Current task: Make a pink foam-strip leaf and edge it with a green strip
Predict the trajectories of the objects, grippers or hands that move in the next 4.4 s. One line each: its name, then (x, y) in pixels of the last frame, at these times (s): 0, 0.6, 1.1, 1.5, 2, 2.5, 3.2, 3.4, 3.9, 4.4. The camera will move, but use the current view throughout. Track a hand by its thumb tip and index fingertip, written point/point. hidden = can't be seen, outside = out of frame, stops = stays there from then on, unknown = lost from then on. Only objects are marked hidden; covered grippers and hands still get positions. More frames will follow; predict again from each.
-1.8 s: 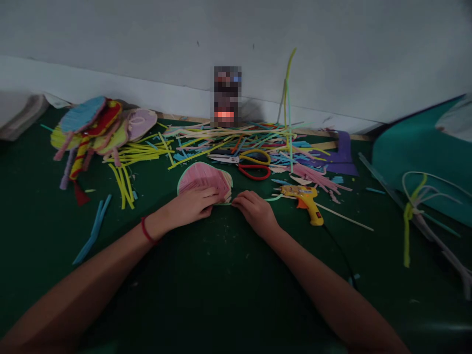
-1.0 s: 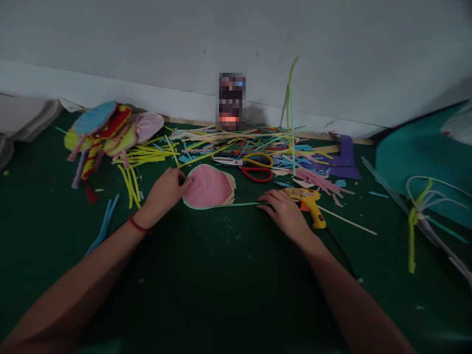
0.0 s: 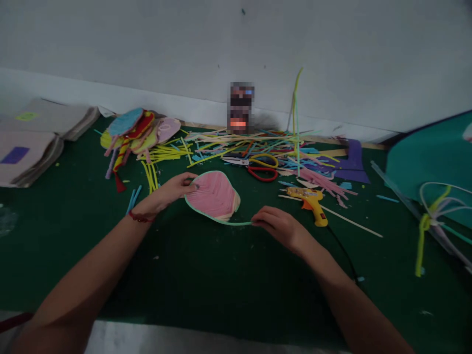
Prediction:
pink foam-strip leaf: (214, 196) (214, 206) stops
light green foam strip: (240, 224) (233, 236) (227, 234) (227, 232) (228, 231) (228, 227) (242, 245) stops
yellow hot glue gun: (310, 200) (310, 200) (310, 200) (310, 200) (310, 200) (310, 200) (310, 200) (310, 200) (310, 196) (292, 197)
left hand: (201, 189)/(200, 181) (207, 214)/(210, 215) (210, 229)/(214, 229) (210, 229)/(213, 228) (217, 230)/(214, 227) (218, 229)/(214, 227) (217, 223)/(216, 226) (216, 223)/(215, 226) stops
right hand: (255, 222)/(251, 223) (243, 233)/(242, 235) (237, 232)/(236, 232) (233, 228)/(234, 229) (233, 229)/(234, 229) (233, 224)/(234, 225) (257, 209)/(257, 209) (310, 192)/(313, 197) (301, 199)/(321, 198) unknown

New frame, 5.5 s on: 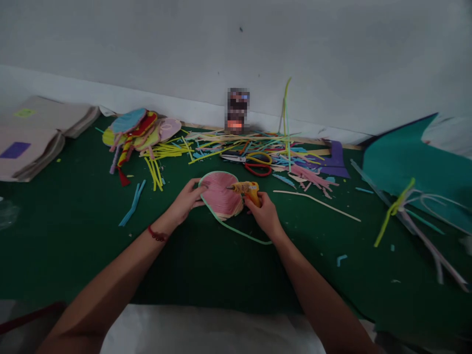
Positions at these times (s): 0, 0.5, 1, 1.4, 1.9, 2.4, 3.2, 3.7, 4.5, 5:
pink foam-strip leaf: (221, 195) (222, 193) (205, 181) (206, 184) (211, 184) (221, 193) (230, 190) (227, 193) (221, 192) (220, 191)
light green foam strip: (243, 234) (245, 231) (231, 207) (228, 205) (232, 208) (242, 221) (249, 222) (249, 225) (258, 210) (258, 216)
yellow hot glue gun: (249, 190) (257, 188) (254, 191) (255, 190) (258, 188) (254, 191) (265, 187) stops
left hand: (208, 187)/(207, 184) (225, 201)/(226, 199) (209, 187)/(210, 184) (203, 182)/(211, 182) (202, 180)/(218, 182) (210, 181)/(229, 196) (223, 212)/(225, 190) (228, 211)/(233, 204) (221, 205)/(227, 199) (220, 205)/(226, 198)
right hand: (245, 198)/(252, 195) (251, 195)/(259, 193) (246, 204)/(262, 192) (247, 203)/(263, 192) (250, 200)/(264, 193) (251, 198)/(253, 195) (260, 194)/(260, 191) (257, 196)/(256, 193) (260, 202)/(274, 188) (261, 204)/(273, 192)

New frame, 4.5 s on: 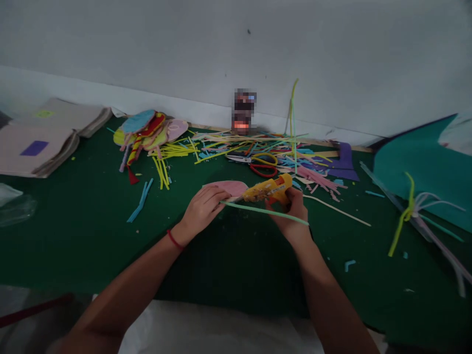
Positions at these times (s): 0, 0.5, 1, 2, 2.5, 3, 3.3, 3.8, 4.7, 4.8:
light green foam strip: (263, 210) (263, 216) (266, 215) (269, 216) (270, 217) (270, 217) (270, 217) (267, 216) stops
yellow hot glue gun: (271, 189) (270, 192) (270, 193) (275, 193) (274, 194) (279, 194) (281, 194) (283, 192) (293, 185) (291, 188)
right hand: (265, 202)/(279, 189) (266, 205)/(278, 193) (269, 206)/(276, 196) (275, 206)/(279, 197) (274, 206)/(276, 193) (280, 205)/(280, 195) (281, 206)/(286, 199) (284, 205)/(291, 195) (288, 196)/(301, 189) (287, 198)/(298, 192)

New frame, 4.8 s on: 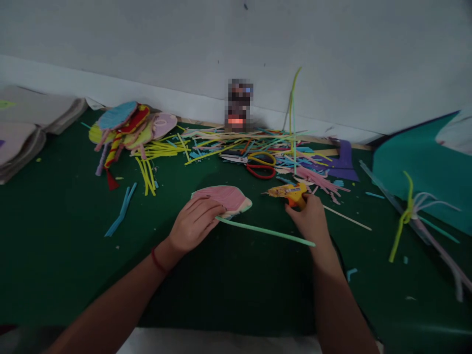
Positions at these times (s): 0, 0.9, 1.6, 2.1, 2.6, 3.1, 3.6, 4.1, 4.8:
light green foam strip: (264, 231) (254, 224) (253, 224) (249, 226) (250, 223) (250, 227) stops
left hand: (218, 216)/(225, 212) (219, 229)/(225, 219) (226, 236)/(227, 229) (225, 237)/(228, 229) (223, 231)/(226, 229) (224, 230)/(227, 228) (227, 226)/(228, 226) (226, 229)/(224, 226) (229, 228)/(223, 226)
right hand: (286, 203)/(298, 195) (256, 224)/(256, 224) (251, 225)/(254, 226) (245, 229)/(247, 227) (244, 226)/(245, 226) (243, 229)/(246, 229) (242, 230)/(242, 227) (239, 227)/(243, 229) (238, 226)/(245, 231)

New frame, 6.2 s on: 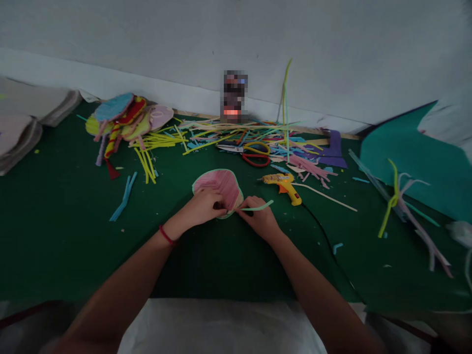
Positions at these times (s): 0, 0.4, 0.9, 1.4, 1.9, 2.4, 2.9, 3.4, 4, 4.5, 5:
left hand: (227, 210)/(223, 209) (223, 195)/(224, 202) (227, 207)/(222, 210) stops

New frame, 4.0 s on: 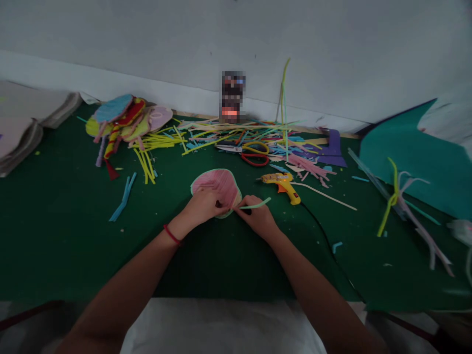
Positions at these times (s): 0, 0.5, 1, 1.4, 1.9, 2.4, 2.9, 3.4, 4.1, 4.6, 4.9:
left hand: (229, 208)/(220, 208) (227, 210)/(219, 209) (227, 209)/(220, 207) (228, 208)/(219, 209) (226, 206)/(220, 207) (221, 220)/(221, 212) (220, 213)/(220, 214) stops

